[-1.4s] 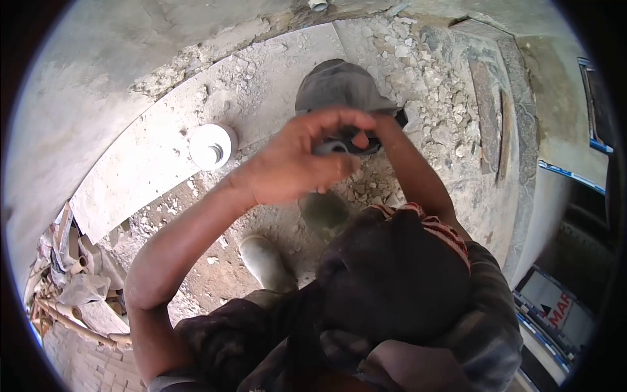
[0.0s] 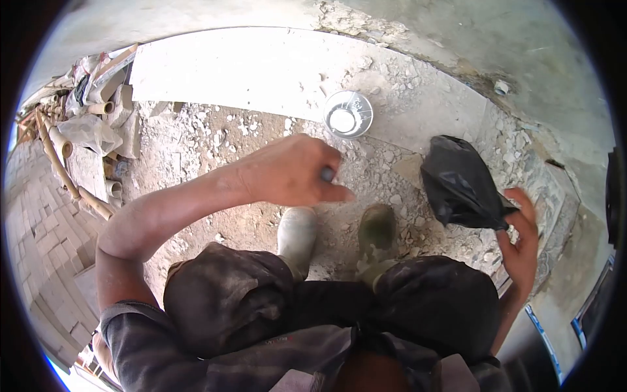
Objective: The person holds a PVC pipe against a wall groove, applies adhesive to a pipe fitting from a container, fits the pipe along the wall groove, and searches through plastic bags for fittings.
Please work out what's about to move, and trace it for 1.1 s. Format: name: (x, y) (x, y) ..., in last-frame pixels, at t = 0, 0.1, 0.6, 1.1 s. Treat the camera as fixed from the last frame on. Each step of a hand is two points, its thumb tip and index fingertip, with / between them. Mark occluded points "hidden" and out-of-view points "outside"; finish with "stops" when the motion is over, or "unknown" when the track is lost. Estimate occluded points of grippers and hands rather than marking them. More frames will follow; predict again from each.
black plastic bag: (462, 184) (448, 183) (427, 193) (427, 193)
small gray PVC fitting: (327, 173) (325, 163) (318, 128) hidden
left hand: (341, 195)/(316, 177) (323, 164)/(303, 143) (332, 142)/(329, 94) (333, 139)/(332, 91)
right hand: (502, 226)/(506, 215) (473, 228)/(476, 207) (349, 131)/(339, 119) (348, 127)/(341, 119)

